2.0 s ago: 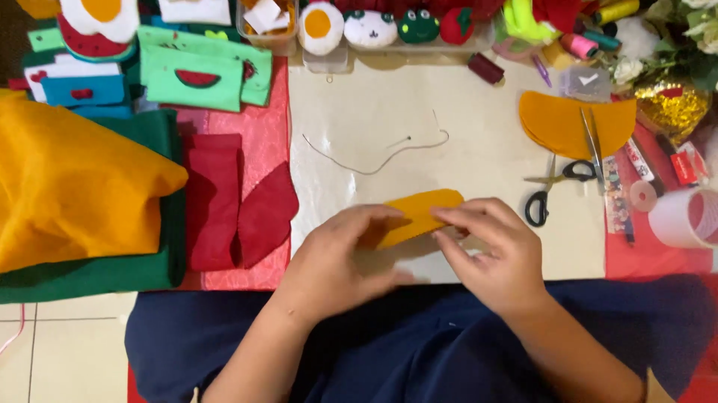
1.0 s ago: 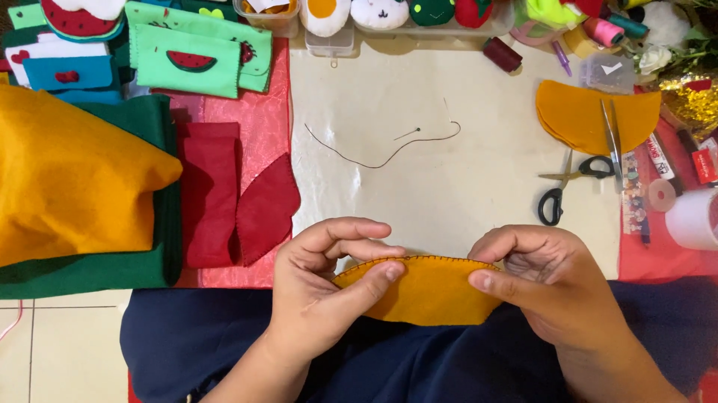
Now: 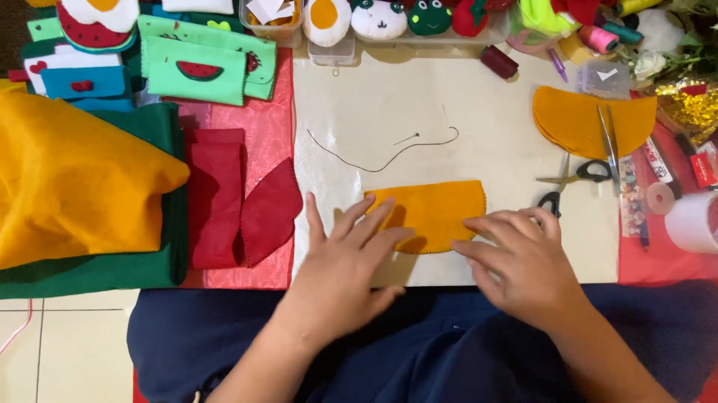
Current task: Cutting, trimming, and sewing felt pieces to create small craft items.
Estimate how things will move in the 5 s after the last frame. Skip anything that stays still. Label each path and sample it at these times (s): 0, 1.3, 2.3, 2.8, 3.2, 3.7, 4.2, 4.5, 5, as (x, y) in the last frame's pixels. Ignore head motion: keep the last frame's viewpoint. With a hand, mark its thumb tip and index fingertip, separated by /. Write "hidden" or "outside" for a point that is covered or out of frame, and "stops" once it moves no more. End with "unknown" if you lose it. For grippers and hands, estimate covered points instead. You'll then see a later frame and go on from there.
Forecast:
needle with dark thread: (385, 166) (385, 166) (383, 159) (397, 178) (401, 185) (393, 194) (395, 203) (388, 221) (384, 247)
left hand: (403, 288)/(407, 235) (441, 292)/(398, 190) (351, 165)/(344, 168) (382, 210)/(387, 208) (369, 207)/(374, 212) (346, 199)/(356, 203) (342, 194)/(349, 195) (349, 183)/(357, 180) (383, 208)/(397, 206)
right hand: (469, 258)/(452, 244) (416, 261)/(448, 185) (372, 184)/(366, 158) (395, 181)/(396, 186) (403, 182)/(404, 194) (402, 192)/(399, 201) (401, 205)/(399, 216) (382, 231)/(381, 240) (388, 249)/(391, 260)

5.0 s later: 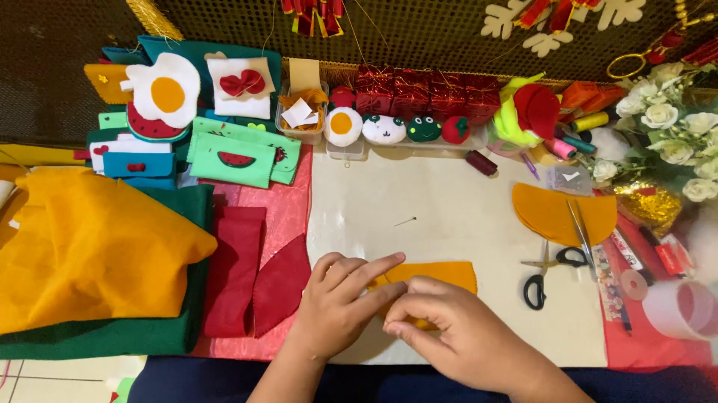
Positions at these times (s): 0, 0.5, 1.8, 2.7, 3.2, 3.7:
needle with dark thread: (388, 322) (411, 288) (464, 243) (490, 232) stops
left hand: (388, 286)/(400, 285) (393, 289)/(385, 297) (387, 290)/(395, 272) (440, 333)/(414, 264) stops
right hand: (391, 324)/(394, 335) (428, 289)/(419, 286) (469, 248)/(463, 238) (414, 219)/(411, 217) (424, 217)/(426, 215) (414, 110)/(398, 103)

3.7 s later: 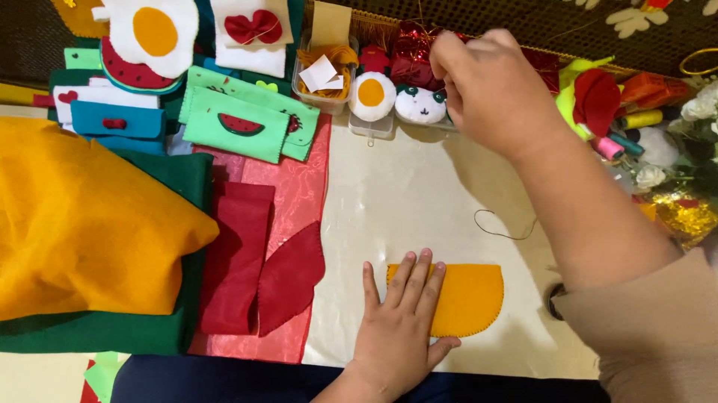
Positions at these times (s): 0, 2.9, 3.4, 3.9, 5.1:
red felt lips: (291, 278) (291, 278) (291, 278) hidden (472, 253)
right hand: (465, 87)/(449, 77) outside unknown

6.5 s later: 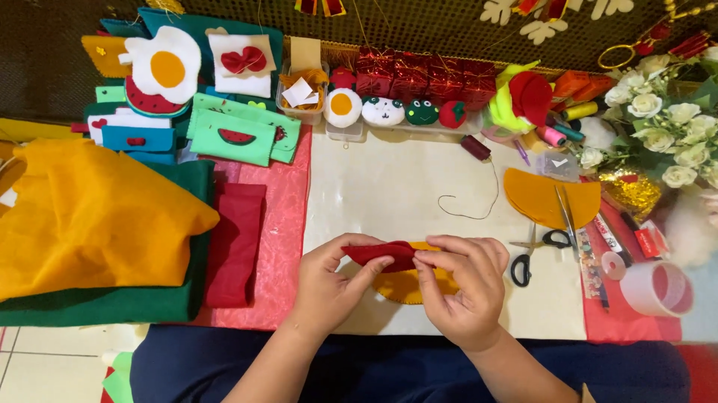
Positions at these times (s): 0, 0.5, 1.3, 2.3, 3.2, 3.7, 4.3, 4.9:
red felt lips: (385, 255) (387, 248) (387, 256) (374, 263) (400, 250) (400, 256) (372, 144) (357, 134)
left hand: (386, 256)/(382, 248) (376, 248)/(391, 235) (365, 239)/(390, 236) (318, 227)/(385, 235) (369, 238)/(377, 217) (394, 253)/(374, 225) (353, 227)/(336, 210) (356, 229)/(341, 212)
right hand: (419, 257)/(418, 258) (401, 262)/(409, 254) (403, 270)/(393, 278) (394, 298)/(392, 280) (437, 260)/(435, 264) (416, 252)/(413, 247) (396, 148)/(397, 144) (384, 142)/(385, 138)

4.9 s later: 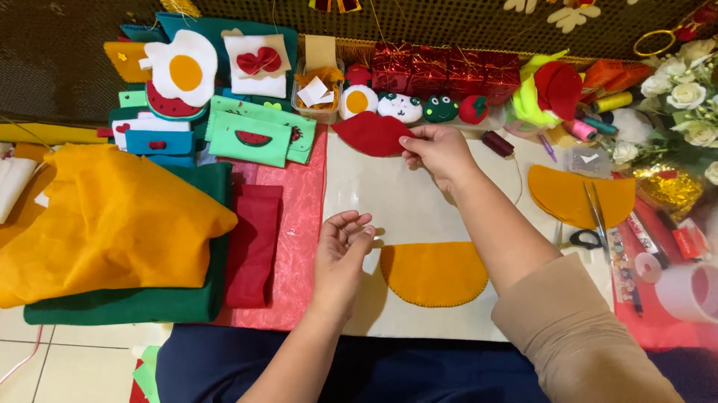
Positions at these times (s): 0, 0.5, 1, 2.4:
stitched yellow felt semicircle: (434, 273) (434, 273) (434, 273) (448, 280)
left hand: (373, 231)/(357, 214) (374, 231)/(359, 214) (376, 231)/(363, 214) (431, 283)/(407, 232)
right hand: (402, 141)/(402, 137) (408, 147)/(418, 136) (452, 276)/(450, 227) (440, 292)/(435, 243)

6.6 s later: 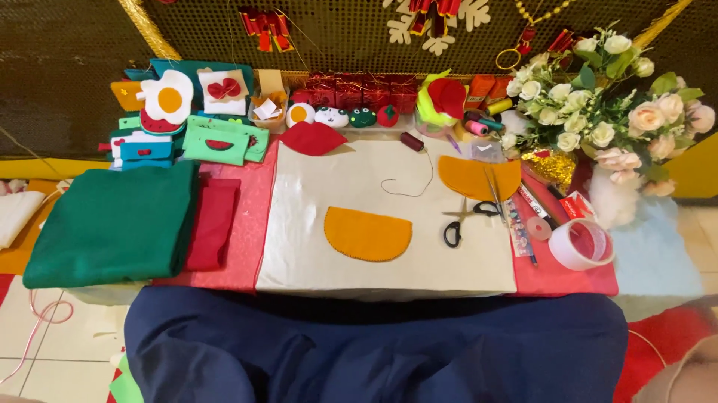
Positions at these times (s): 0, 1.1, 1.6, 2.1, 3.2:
folded dark green felt sheet: (116, 224) (116, 224) (116, 224) (116, 224) (423, 282)

